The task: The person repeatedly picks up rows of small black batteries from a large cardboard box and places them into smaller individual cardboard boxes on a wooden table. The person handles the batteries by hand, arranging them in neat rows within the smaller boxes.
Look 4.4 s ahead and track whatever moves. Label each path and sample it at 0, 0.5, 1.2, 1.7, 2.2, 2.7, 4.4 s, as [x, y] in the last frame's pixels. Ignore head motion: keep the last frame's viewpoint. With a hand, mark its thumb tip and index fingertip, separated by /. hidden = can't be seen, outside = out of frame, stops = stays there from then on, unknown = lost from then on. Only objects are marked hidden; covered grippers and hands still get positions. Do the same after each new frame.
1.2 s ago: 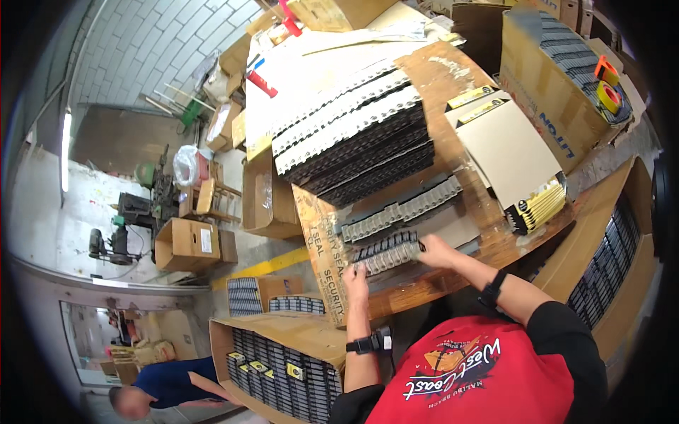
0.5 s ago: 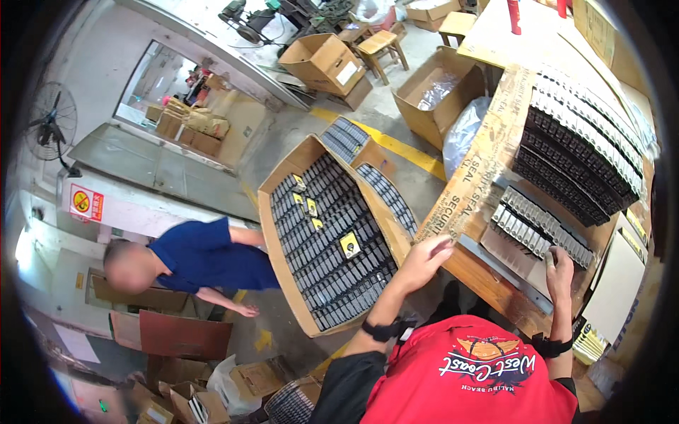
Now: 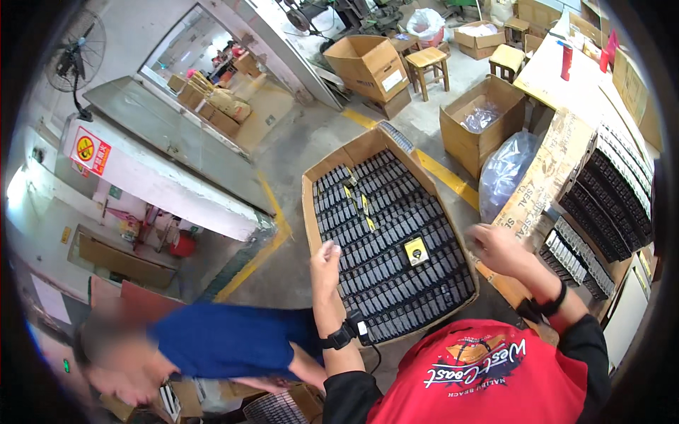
row of black battery packs: [401, 215] [401, 215] [401, 215] [399, 213] [394, 217] [402, 221] [597, 304]
yellow and black battery pack: [416, 251] [408, 248] [366, 204] [372, 223] stops
left hand: [341, 249]/[336, 242] [351, 256]/[351, 249] [372, 281]/[374, 271] [381, 232]/[379, 235] [385, 229]/[375, 224] [384, 234]/[378, 230] [576, 298]/[581, 283]
right hand: [469, 252]/[472, 239] [406, 261]/[415, 235] [368, 204]/[378, 204] [423, 214]/[427, 209] [414, 200]/[425, 199] [420, 215]/[425, 206] [601, 319]/[600, 320]

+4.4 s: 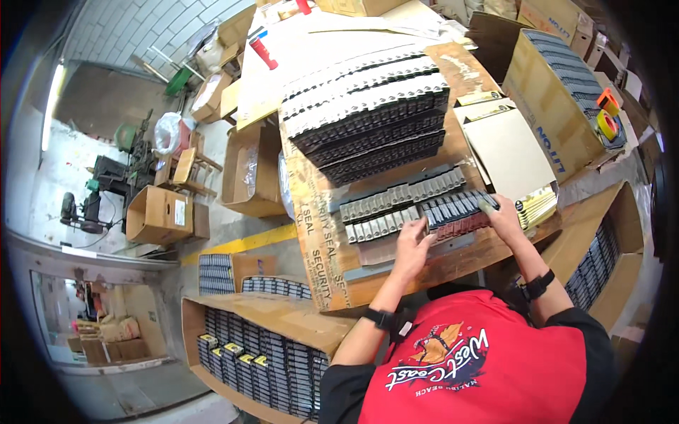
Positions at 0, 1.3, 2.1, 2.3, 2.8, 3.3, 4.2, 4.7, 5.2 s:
row of black battery packs: [456, 208] [441, 206] stops
row of black battery packs: [276, 339] [276, 339] [287, 348] [287, 346] [269, 358] [274, 309] [388, 245] [375, 251] [375, 251]
yellow and black battery pack: hidden hidden hidden hidden hidden hidden hidden [398, 254] [222, 331]
left hand: [427, 236]/[419, 219] [264, 365]/[265, 358] [283, 365]/[278, 362] [284, 363]/[283, 365] [267, 370]/[258, 372] [256, 339]/[235, 335] [347, 234]/[343, 242] [373, 256]/[374, 250] [213, 332]/[209, 327]
right hand: [477, 205]/[480, 201] [265, 323]/[265, 320] [281, 328]/[287, 322] [279, 327]/[286, 323] [258, 338]/[264, 322] [303, 297]/[302, 270] [406, 240]/[423, 244] [412, 270]/[402, 251] [380, 311]/[366, 299]

